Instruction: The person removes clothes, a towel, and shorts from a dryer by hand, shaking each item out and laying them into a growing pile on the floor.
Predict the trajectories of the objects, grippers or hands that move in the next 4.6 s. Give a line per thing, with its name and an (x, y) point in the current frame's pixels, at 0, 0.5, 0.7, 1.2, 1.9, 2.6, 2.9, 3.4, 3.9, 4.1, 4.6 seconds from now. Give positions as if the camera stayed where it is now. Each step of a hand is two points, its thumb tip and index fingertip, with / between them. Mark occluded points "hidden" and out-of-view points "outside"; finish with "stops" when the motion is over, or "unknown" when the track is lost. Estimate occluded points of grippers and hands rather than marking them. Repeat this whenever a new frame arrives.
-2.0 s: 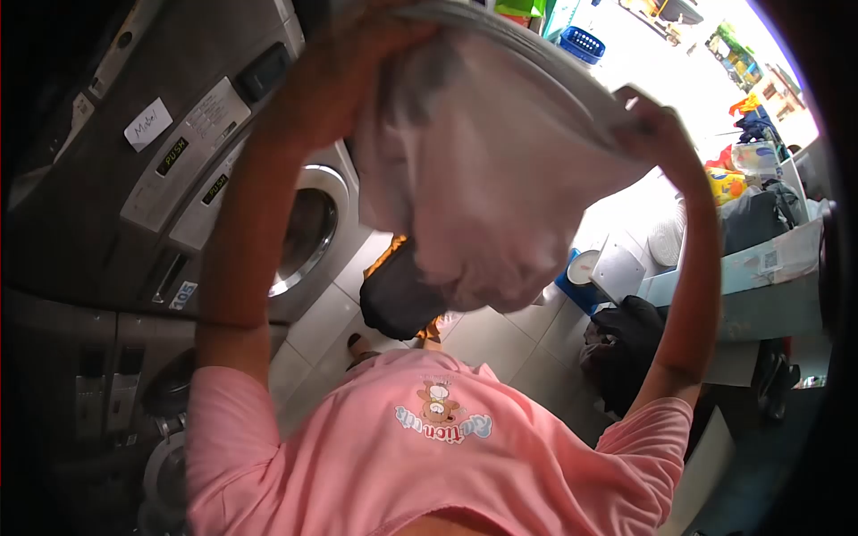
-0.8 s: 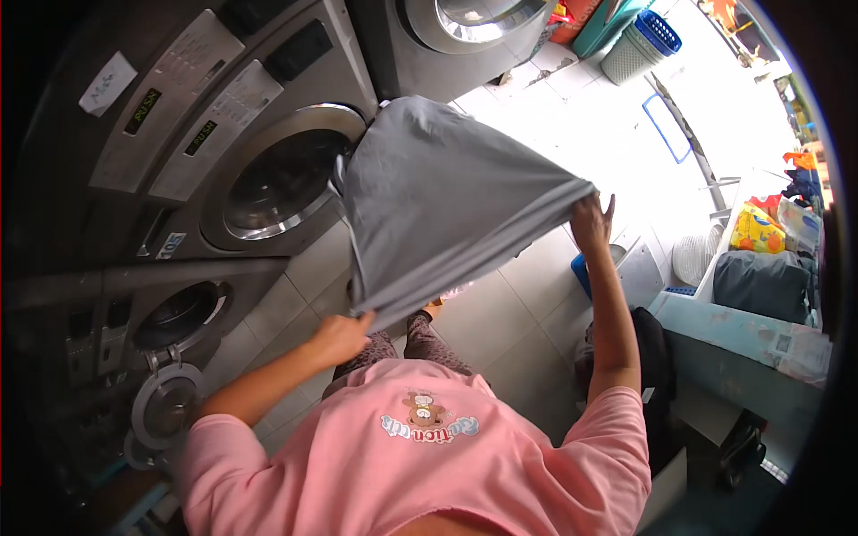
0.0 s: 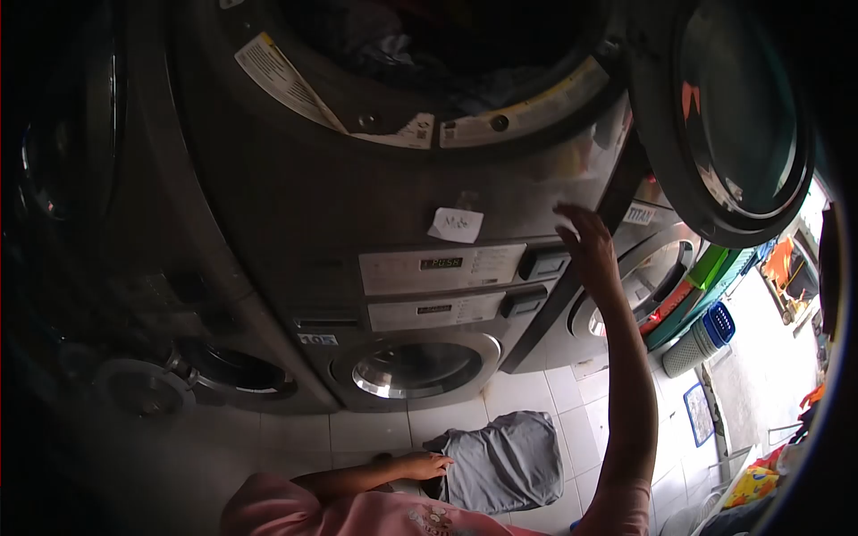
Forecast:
maroon towel: hidden (433, 4) (497, 8) (706, 97) (691, 354) outside hidden hidden hidden hidden hidden
left hand: (445, 474)/(453, 464) (394, 425)/(403, 416) (403, 408)/(417, 398) (513, 241)/(554, 217) (705, 414)/(707, 394) outside outside unknown
right hand: (564, 235)/(563, 216) outside outside unknown

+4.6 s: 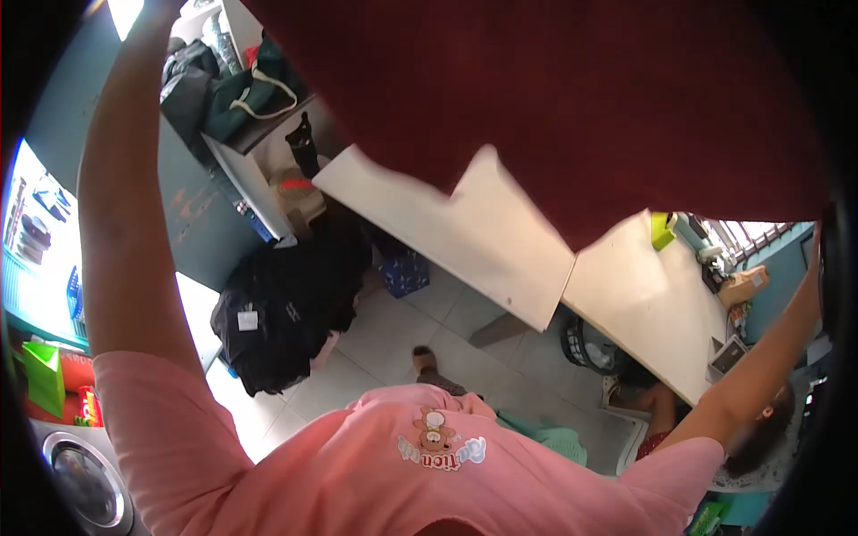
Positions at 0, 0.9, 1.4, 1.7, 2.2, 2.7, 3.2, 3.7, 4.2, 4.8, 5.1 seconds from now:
black shorts: (314, 461) (314, 461) (314, 461) (314, 461) (314, 461) (314, 461) (283, 492) (276, 522) outside (246, 531) (246, 531)
left hand: outside (314, 380)/(309, 377) outside (373, 532)/(375, 531) (346, 499)/(347, 512) (343, 508)/(341, 521) outside outside outside outside outside

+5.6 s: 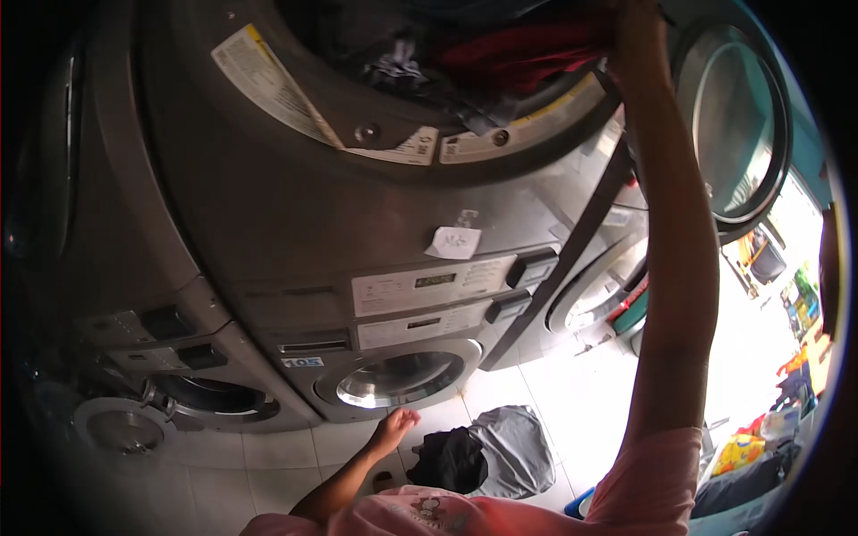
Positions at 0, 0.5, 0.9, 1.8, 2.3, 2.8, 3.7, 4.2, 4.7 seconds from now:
light blue shirt: (503, 11) (747, 172) (650, 416) (633, 413) (665, 397) (616, 402) (534, 448) (511, 463) (511, 463)
red top: (523, 54) (674, 143) (699, 402) (626, 442) (562, 486) (606, 478) (571, 507) outside (623, 494)
left hand: (413, 421)/(416, 416) (537, 344)/(476, 273) (579, 346)/(580, 348) (659, 373)/(662, 376) (707, 390)/(703, 376) (619, 298)/(608, 291) (484, 402)/(473, 391) (485, 467)/(483, 457) (602, 467)/(616, 463)

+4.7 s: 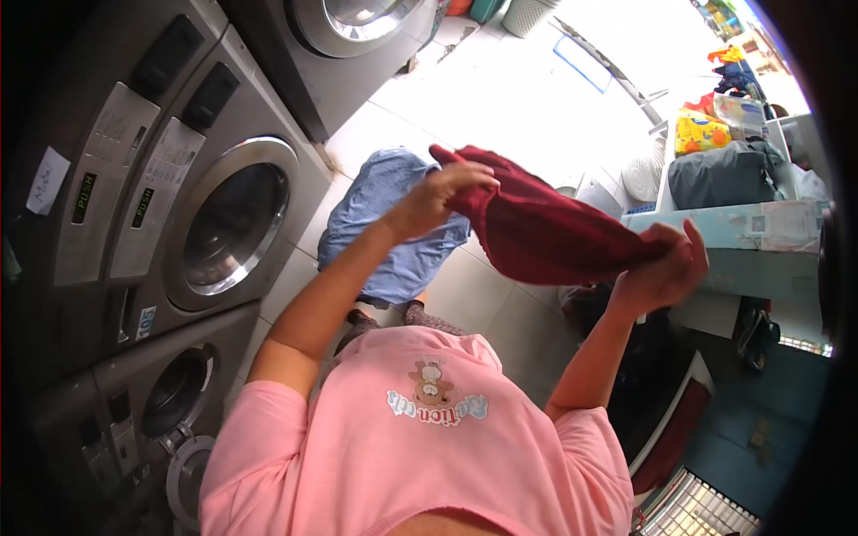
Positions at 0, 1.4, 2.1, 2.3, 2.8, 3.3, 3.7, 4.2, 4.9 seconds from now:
red top: (543, 228) (382, 180) (343, 140) (360, 191) (324, 280) stops
green printed T-shirt: hidden hidden hidden hidden hidden hidden hidden (144, 73) (359, 168)
left hand: (472, 202)/(491, 188) (234, 206)/(235, 197) (195, 252)/(187, 245) (316, 320)/(315, 312) (341, 331)/(338, 324) (268, 318)/(265, 310) (157, 289)/(123, 271) unknown
right hand: (686, 241)/(687, 218) (517, 153)/(513, 143) (519, 46)/(514, 40) (529, 140)/(523, 137) (426, 179)/(421, 166) unknown

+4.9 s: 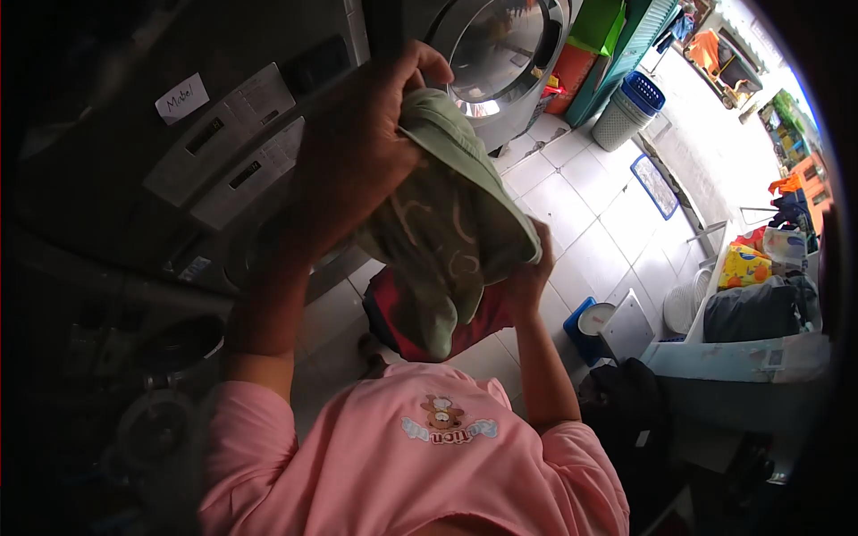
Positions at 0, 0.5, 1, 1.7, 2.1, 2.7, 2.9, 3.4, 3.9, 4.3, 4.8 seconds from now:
green printed T-shirt: (449, 221) (437, 148) (456, 253) (397, 294) stops
dark gray polo shirt: hidden hidden hidden hidden hidden (54, 121) (105, 122) (95, 156) (252, 147) (371, 223) (408, 212)
black pants: hidden hidden hidden hidden hidden hidden hidden hidden (181, 211) (273, 267) (315, 308)
left hand: (438, 131)/(441, 83) (293, 115)/(293, 104) (428, 346)/(435, 330) (329, 315)/(327, 302) (282, 302)/(286, 291) (94, 155)/(122, 101) (115, 174)/(141, 126) (211, 225)/(205, 204) (200, 288)/(192, 260) (253, 289)/(242, 272) (302, 279)/(318, 254)
right hand: (514, 239)/(516, 213) (572, 89)/(557, 67) (559, 269)/(552, 267) (190, 27)/outside unknown

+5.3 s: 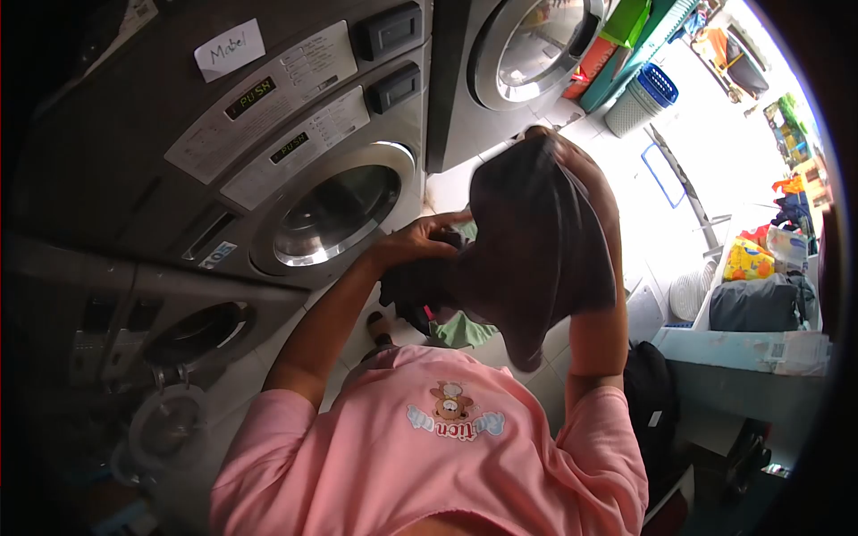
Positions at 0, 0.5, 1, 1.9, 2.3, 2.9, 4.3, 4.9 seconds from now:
dark gray polo shirt: (536, 248) (517, 240) (514, 240) (585, 271) (653, 211) (485, 275) (478, 286) (478, 286)
black pants: (422, 285) (441, 294) (458, 295) (460, 201) (548, 129) (408, 228) (400, 116) (552, 164)
left hand: (455, 248)/(469, 228) (461, 265)/(466, 229) (519, 221)/(530, 221) (523, 142)/(522, 130) (588, 58)/(594, 48) (399, 258)/(403, 258) (321, 129)/(308, 86) (498, 46)/(507, 35)
right hand: (555, 140)/(531, 144) (549, 197)/(538, 199) (587, 220)/(574, 197) (732, 302)/(736, 295) (755, 289)/(758, 280) (485, 389)/(485, 378) (456, 79)/(451, 43) (671, 137)/(669, 118)

